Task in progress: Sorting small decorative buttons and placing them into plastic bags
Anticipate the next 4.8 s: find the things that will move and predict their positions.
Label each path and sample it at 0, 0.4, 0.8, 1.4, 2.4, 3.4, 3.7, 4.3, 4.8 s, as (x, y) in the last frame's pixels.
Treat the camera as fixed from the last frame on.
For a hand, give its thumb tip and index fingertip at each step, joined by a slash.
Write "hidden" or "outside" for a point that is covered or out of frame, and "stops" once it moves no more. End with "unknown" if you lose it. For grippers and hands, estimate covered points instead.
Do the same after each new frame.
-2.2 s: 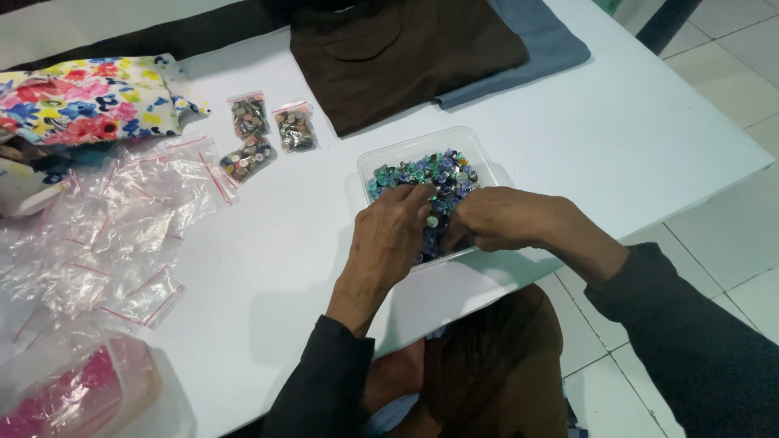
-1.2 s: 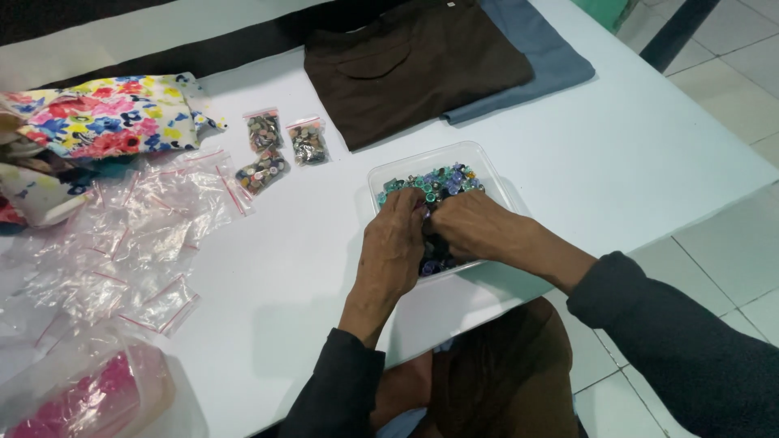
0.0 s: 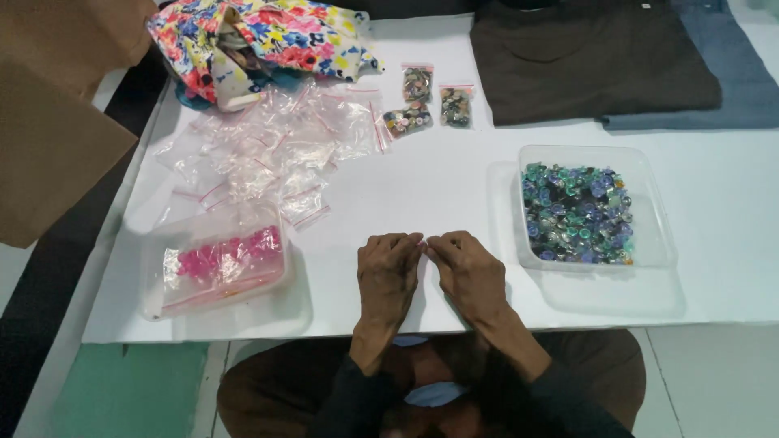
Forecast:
left hand: (421, 245)/(422, 239) (415, 249)/(420, 236) (417, 255)/(413, 227) (584, 259)/(577, 257) (570, 219)/(580, 227) (528, 220)/(567, 210) (533, 223)/(560, 212) (532, 217)/(554, 215) (538, 223)/(557, 214)
right hand: (429, 246)/(430, 246) (428, 246)/(427, 237) (431, 256)/(432, 220) (595, 213)/(637, 281) (671, 181)/(612, 234) (563, 244)/(575, 265) (546, 258)/(551, 260) (582, 259)/(567, 267) (573, 253)/(562, 256)

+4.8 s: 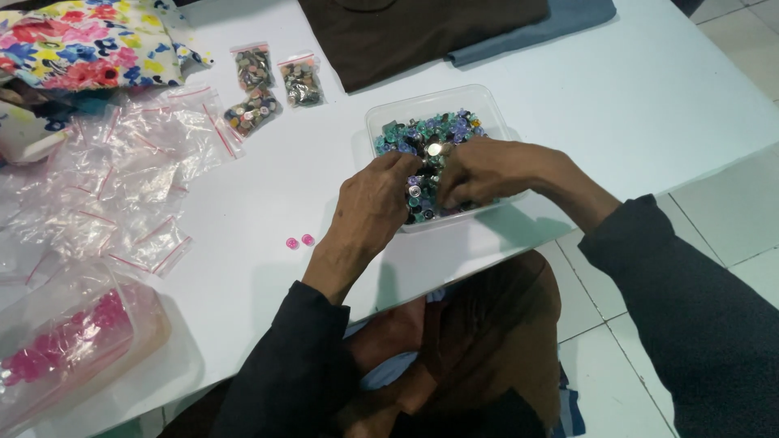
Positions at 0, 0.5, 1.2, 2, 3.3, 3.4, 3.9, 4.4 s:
left hand: (402, 185)/(418, 170) (398, 181)/(414, 170) (425, 185)/(428, 173) (421, 181)/(424, 169) (287, 265)/(284, 261) (290, 262)/(289, 259) (292, 254)/(278, 242) (408, 197)/(410, 173)
right hand: (443, 204)/(438, 209) (450, 216)/(440, 216) (437, 171)/(420, 170) (446, 209)/(439, 215) (308, 257)/(304, 240) (310, 252)/(306, 237) (348, 253)/(327, 232) (475, 174)/(476, 176)

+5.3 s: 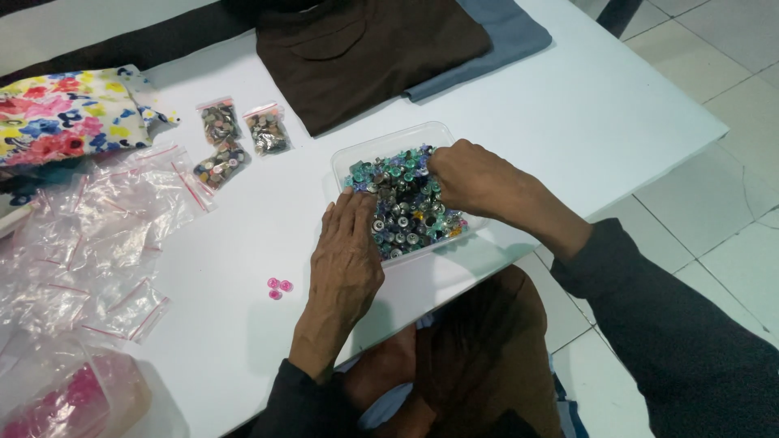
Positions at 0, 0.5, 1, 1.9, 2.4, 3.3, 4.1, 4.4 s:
left hand: (364, 238)/(375, 200) (366, 239)/(377, 205) (364, 240)/(370, 193) (367, 239)/(387, 219) (367, 239)/(385, 219) (367, 240)/(382, 227) (366, 241)/(380, 220) (366, 237)/(375, 225)
right hand: (445, 180)/(441, 184) (431, 199)/(430, 189) (392, 189)/(367, 181) (431, 164)/(425, 176) (450, 221)/(436, 230) (414, 188)/(408, 187) (380, 197)/(371, 195) (418, 200)/(411, 198)

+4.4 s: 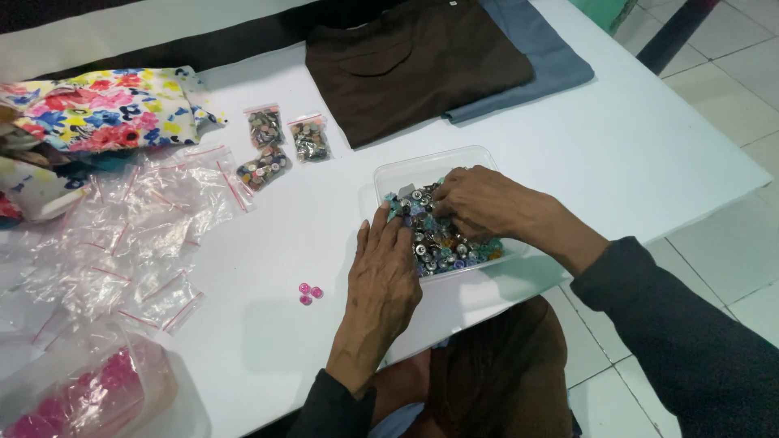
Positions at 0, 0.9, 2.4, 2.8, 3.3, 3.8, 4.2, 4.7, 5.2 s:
left hand: (404, 254)/(412, 242) (391, 251)/(399, 223) (391, 249)/(391, 224) (376, 245)/(386, 225) (386, 192)/(394, 184) (385, 193)/(393, 181) (408, 187)/(414, 176) (367, 209)/(362, 189) (303, 318)/(292, 312)
right hand: (453, 221)/(446, 218) (447, 213)/(431, 210) (404, 202)/(394, 209) (400, 207)/(400, 209) (411, 205)/(410, 195) (416, 201)/(420, 189) (420, 180)/(413, 176) (377, 212)/(378, 197) (314, 309)/(313, 300)

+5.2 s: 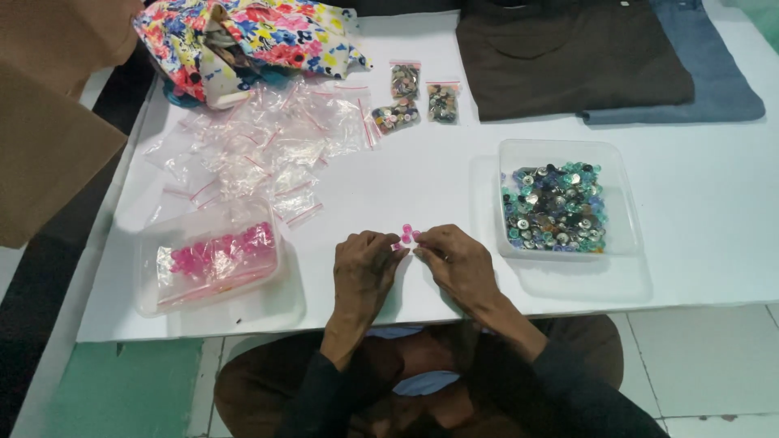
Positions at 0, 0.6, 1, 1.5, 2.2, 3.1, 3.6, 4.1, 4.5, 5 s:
left hand: (405, 252)/(397, 244) (409, 248)/(405, 230) (456, 238)/(459, 224) (517, 211)/(520, 205) (516, 208)/(527, 204) (515, 179)/(556, 162) (510, 189)/(552, 159) (504, 191)/(548, 158) (528, 194)/(547, 156) (508, 194)/(551, 161)
right hand: (418, 246)/(419, 239) (420, 245)/(422, 227) (494, 227)/(486, 219) (523, 213)/(513, 213) (582, 198)/(560, 184) (545, 219)/(524, 228) (556, 191)/(543, 193) (575, 241)/(541, 252) (545, 227)/(530, 234) (558, 191)/(544, 198)

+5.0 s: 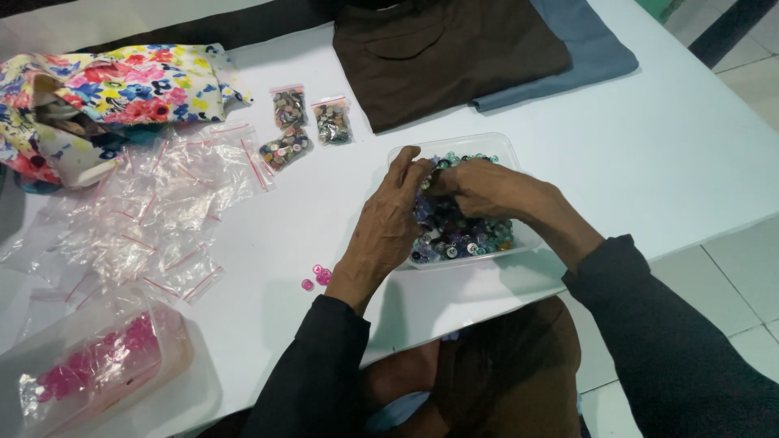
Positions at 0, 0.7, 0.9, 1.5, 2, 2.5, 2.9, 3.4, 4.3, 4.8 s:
left hand: (403, 210)/(433, 168) (406, 212)/(432, 179) (414, 210)/(432, 195) (427, 215)/(432, 213) (420, 207)/(435, 189) (415, 203)/(437, 184) (414, 195)/(440, 174) (418, 192)/(438, 176) (437, 197)/(442, 186) (426, 195)/(432, 189)
right hand: (453, 195)/(444, 203) (460, 228)/(453, 211) (472, 218)/(462, 208) (478, 203)/(465, 190) (464, 220)/(458, 211) (472, 192)/(470, 203) (462, 202)/(445, 207) (454, 199)/(438, 192) (450, 187)/(437, 174) (453, 213)/(445, 213)

